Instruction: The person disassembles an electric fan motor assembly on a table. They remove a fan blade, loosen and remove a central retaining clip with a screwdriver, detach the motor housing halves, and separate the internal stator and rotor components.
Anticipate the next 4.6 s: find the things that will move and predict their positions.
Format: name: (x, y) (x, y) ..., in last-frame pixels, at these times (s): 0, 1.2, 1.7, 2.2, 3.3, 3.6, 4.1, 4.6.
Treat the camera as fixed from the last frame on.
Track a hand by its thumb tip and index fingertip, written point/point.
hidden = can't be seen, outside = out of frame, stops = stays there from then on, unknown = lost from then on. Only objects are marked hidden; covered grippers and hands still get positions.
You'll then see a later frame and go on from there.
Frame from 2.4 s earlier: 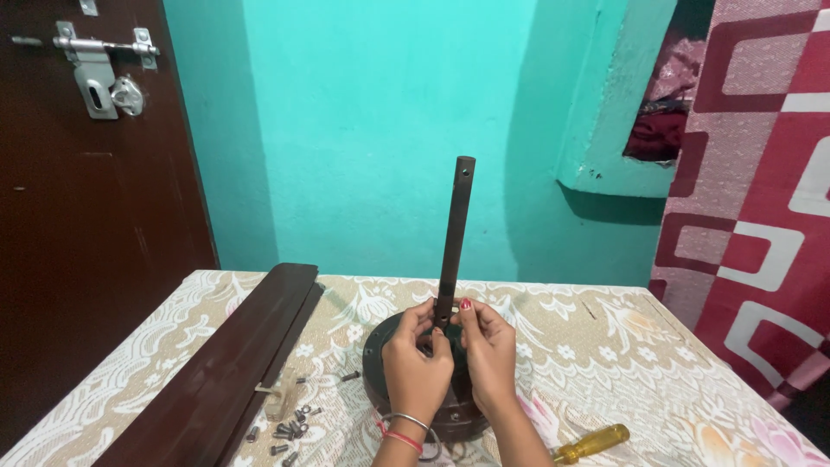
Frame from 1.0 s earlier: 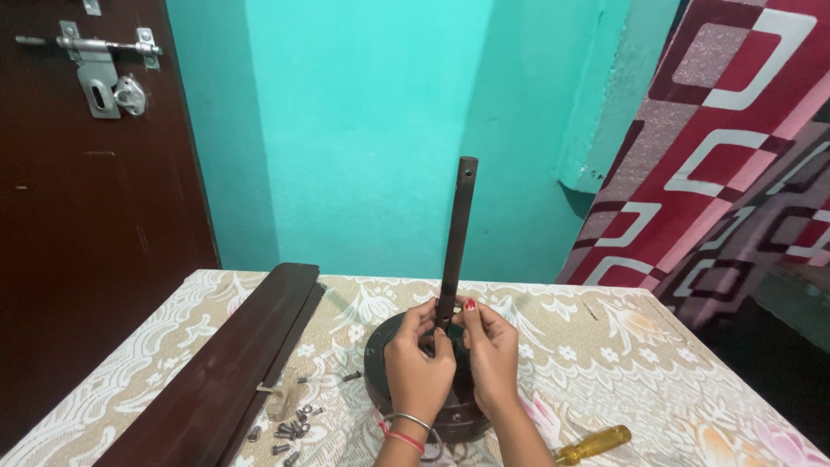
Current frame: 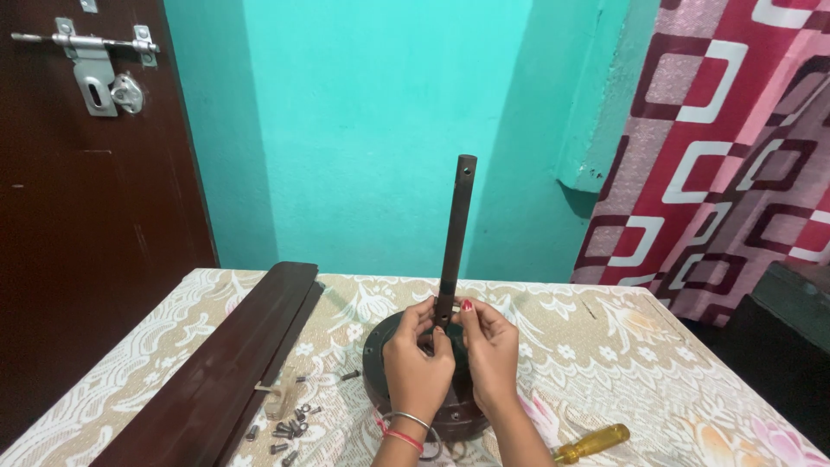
long metal bolt: (447, 301) (448, 303) (448, 303) (444, 303) (443, 304) (440, 303) (425, 304) (402, 319)
small metal nut: (462, 302) (466, 304) (467, 304) (482, 303) (479, 305) (475, 305) (473, 304) hidden
left hand: (439, 330)/(432, 301) (439, 330)/(431, 300) (438, 331)/(430, 302) (437, 313)/(430, 289) (427, 308)/(428, 296) (427, 308)/(427, 295) (408, 305)/(414, 295) (393, 316)/(396, 310)
right hand: (463, 307)/(453, 304) (465, 310)/(461, 299) (465, 311)/(460, 297) (482, 305)/(477, 297) (478, 308)/(473, 298) (474, 308)/(469, 298) (473, 308)/(468, 298) (416, 333)/(413, 316)

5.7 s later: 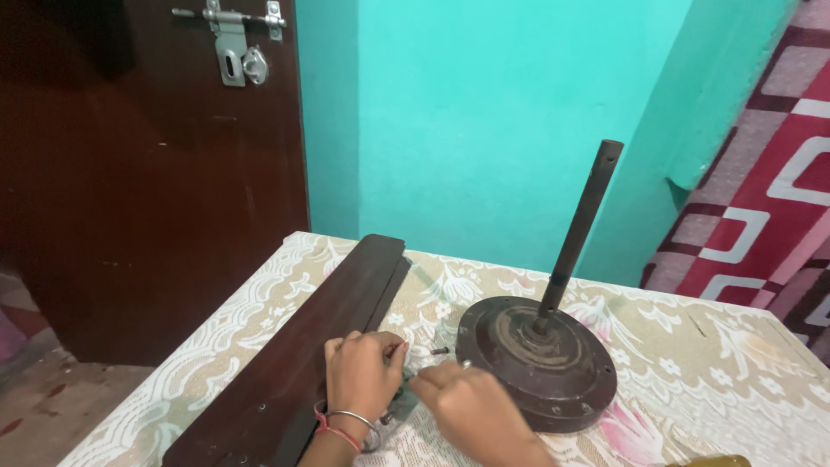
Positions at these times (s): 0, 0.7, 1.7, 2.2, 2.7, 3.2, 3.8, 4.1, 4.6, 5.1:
upper motor housing with stator and downrod: (538, 337) (538, 337) (545, 340) (545, 347) (549, 345) (548, 352) (563, 349) (594, 348) (681, 376) (690, 365)
left hand: (405, 348)/(404, 345) (404, 355)/(401, 355) (461, 349)/(458, 340) (457, 343)/(457, 338) (452, 340)/(460, 336) (442, 338)/(465, 337) (450, 338)/(472, 330) (452, 346)/(472, 340) (455, 348)/(462, 341) (453, 345)/(456, 343)
right hand: (437, 399)/(420, 382) (433, 401)/(423, 380) (564, 287)/(551, 301) (571, 271)/(549, 308) (578, 273)/(555, 308) (577, 277)/(556, 316) (625, 291)/(582, 323) (703, 281)/(638, 314) (823, 337)/(755, 346) (784, 335)/(742, 344)

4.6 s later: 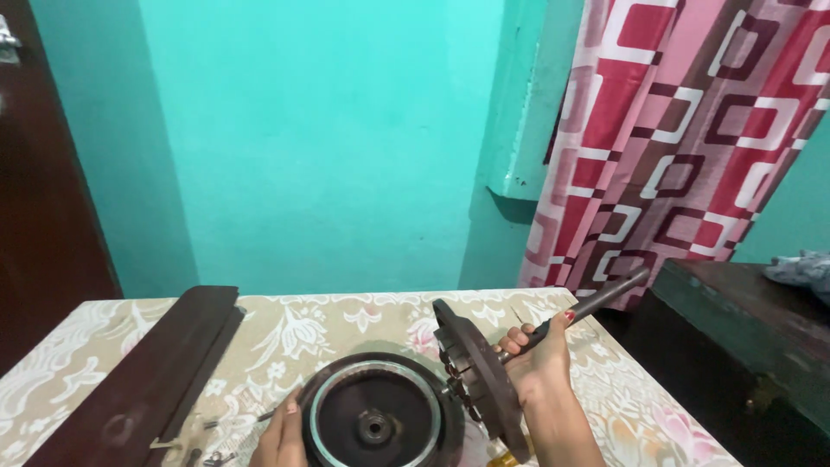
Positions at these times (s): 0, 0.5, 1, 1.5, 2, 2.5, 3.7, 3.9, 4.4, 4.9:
upper motor housing with stator and downrod: (485, 374) (502, 356) (537, 362) (514, 360) stops
lower motor housing with silver rotor ring: (376, 422) (376, 422) (376, 422) (376, 422) (373, 417) (379, 416) (378, 420) (377, 421) (379, 423) (388, 400)
left hand: (285, 404)/(299, 391) (284, 401)/(293, 394) (285, 401)/(297, 394) (293, 397)/(291, 393) (320, 403)/(306, 376) (308, 415)/(274, 400) (321, 420)/(283, 412) (323, 420)/(283, 413) (322, 423)/(287, 424) (303, 403)/(307, 384)
right hand: (572, 312)/(531, 332) (559, 312)/(533, 327) (561, 340)/(539, 346) (610, 326)/(591, 330) (406, 386)/(415, 367) (435, 390)/(442, 378) (441, 397)/(432, 396) (440, 397)/(434, 397) (442, 396)/(423, 401) (472, 374)/(440, 368)

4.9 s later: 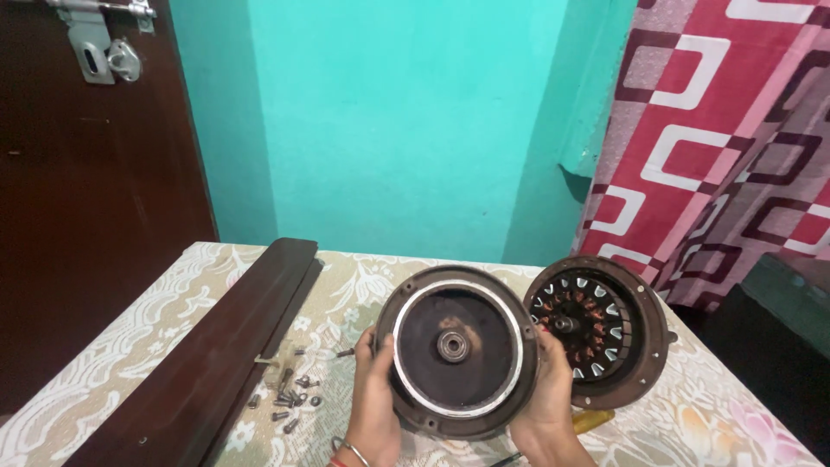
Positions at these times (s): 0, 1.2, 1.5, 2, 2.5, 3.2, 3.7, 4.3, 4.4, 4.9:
lower motor housing with silver rotor ring: (455, 350) (439, 390) (452, 396) (453, 403) (470, 380) (448, 390) (454, 387) (448, 388) (446, 387) (450, 381)
left hand: (385, 338)/(387, 324) (342, 329)/(374, 335) (369, 335)/(383, 332) (378, 352)/(390, 359) (377, 339)/(380, 326) (363, 349)/(392, 335) (375, 345)/(388, 317) (379, 339)/(384, 323) (376, 347)/(380, 328) (374, 361)/(378, 341)
right hand: (544, 335)/(512, 326) (496, 344)/(484, 359) (503, 353)/(491, 367) (496, 354)/(482, 380) (543, 320)/(509, 329) (569, 353)/(522, 344) (534, 335)/(502, 334) (529, 346)/(505, 340) (528, 341)/(506, 336) (540, 341)/(506, 343)

